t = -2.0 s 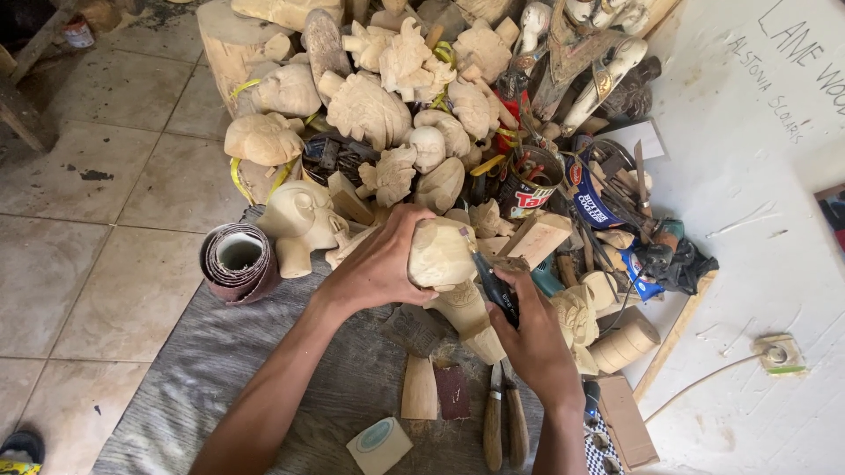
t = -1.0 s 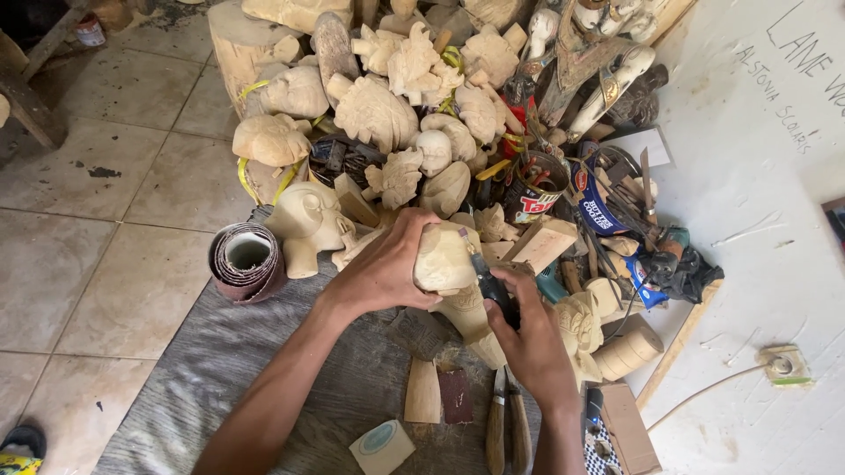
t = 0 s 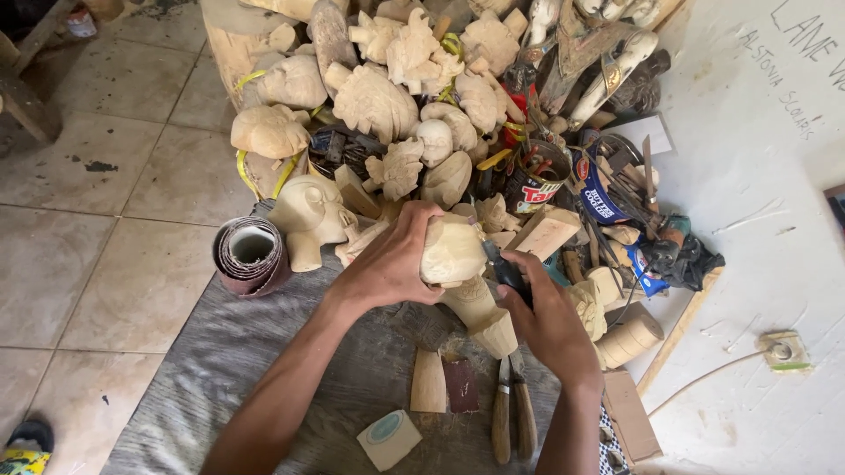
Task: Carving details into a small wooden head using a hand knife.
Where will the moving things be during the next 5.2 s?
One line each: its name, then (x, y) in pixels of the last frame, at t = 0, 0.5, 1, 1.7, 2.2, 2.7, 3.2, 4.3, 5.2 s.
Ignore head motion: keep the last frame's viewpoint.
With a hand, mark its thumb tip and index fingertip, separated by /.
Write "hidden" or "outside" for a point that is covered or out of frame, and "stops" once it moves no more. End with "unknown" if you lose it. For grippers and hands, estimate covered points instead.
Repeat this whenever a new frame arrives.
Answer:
dark handheld rotary carving tool: (510, 276) (511, 268) (502, 273) (500, 271) (490, 276) (490, 265) (495, 270) (507, 272) (499, 271)
right hand: (502, 292)/(503, 259) (505, 282)/(506, 259) (495, 286)/(494, 265) (489, 287)/(492, 268) (486, 294)/(484, 273) (482, 278)/(482, 253) (487, 287)/(487, 264) (499, 287)/(501, 263) (491, 286)/(494, 267)

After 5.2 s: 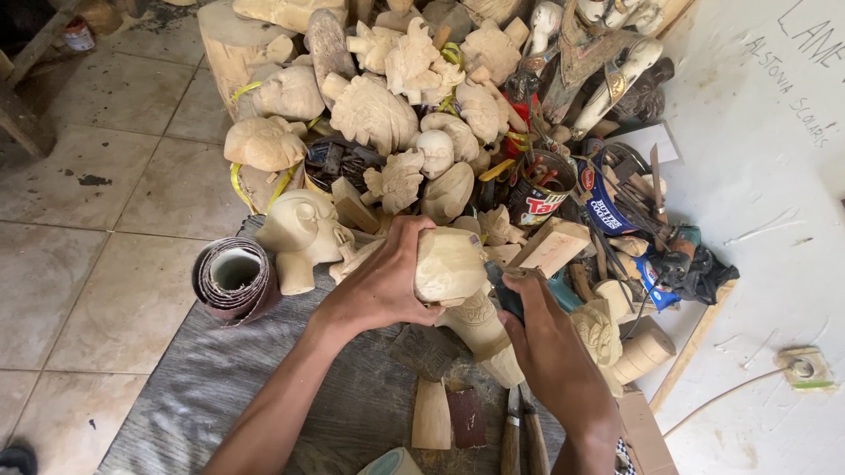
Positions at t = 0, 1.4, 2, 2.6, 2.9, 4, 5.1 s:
dark handheld rotary carving tool: (508, 294) (486, 303) (489, 301) (484, 300) (484, 298) (489, 295) (511, 294)
right hand: (499, 312)/(502, 290) (478, 324)/(478, 288) (483, 320)/(483, 291) (478, 319)/(475, 287) (478, 319)/(475, 284) (482, 314)/(482, 283) (503, 309)/(506, 287)

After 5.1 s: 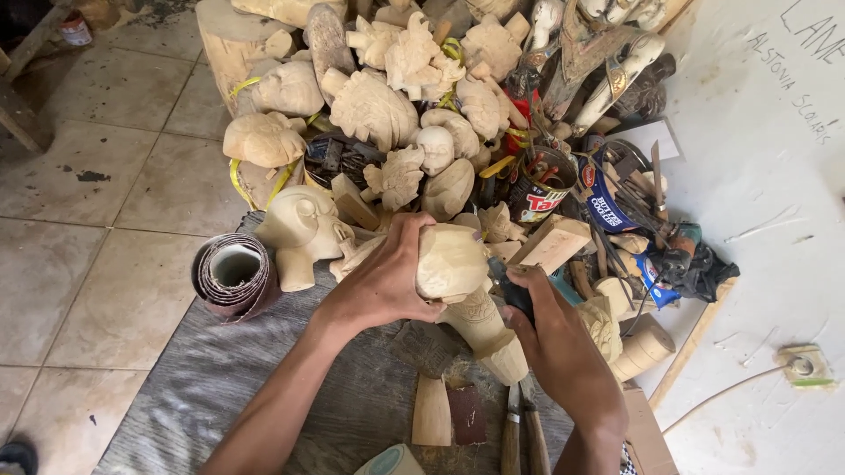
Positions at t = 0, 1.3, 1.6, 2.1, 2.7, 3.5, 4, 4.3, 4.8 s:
dark handheld rotary carving tool: (514, 292) (510, 306) (501, 309) (498, 304) (492, 302) (493, 293) (495, 293) (495, 292) (503, 289)
right hand: (505, 307)/(509, 285) (501, 325)/(502, 300) (494, 331)/(495, 305) (493, 322)/(493, 304) (486, 322)/(490, 307) (485, 312)/(482, 291) (492, 313)/(485, 280) (491, 310)/(488, 284) (496, 306)/(494, 277)

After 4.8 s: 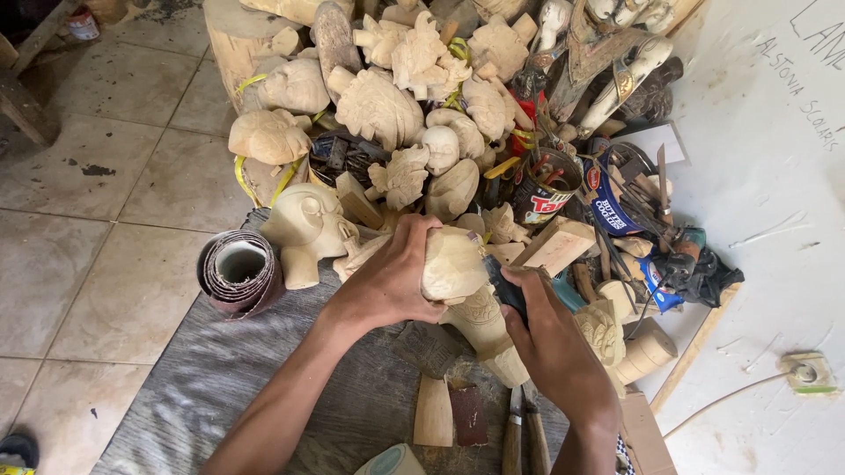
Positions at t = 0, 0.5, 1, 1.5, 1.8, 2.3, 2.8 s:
right hand: (501, 307)/(500, 278) (507, 304)/(508, 278) (500, 312)/(501, 283) (512, 306)/(517, 276) (491, 320)/(494, 292) (516, 313)/(517, 297) (514, 312)/(517, 297)

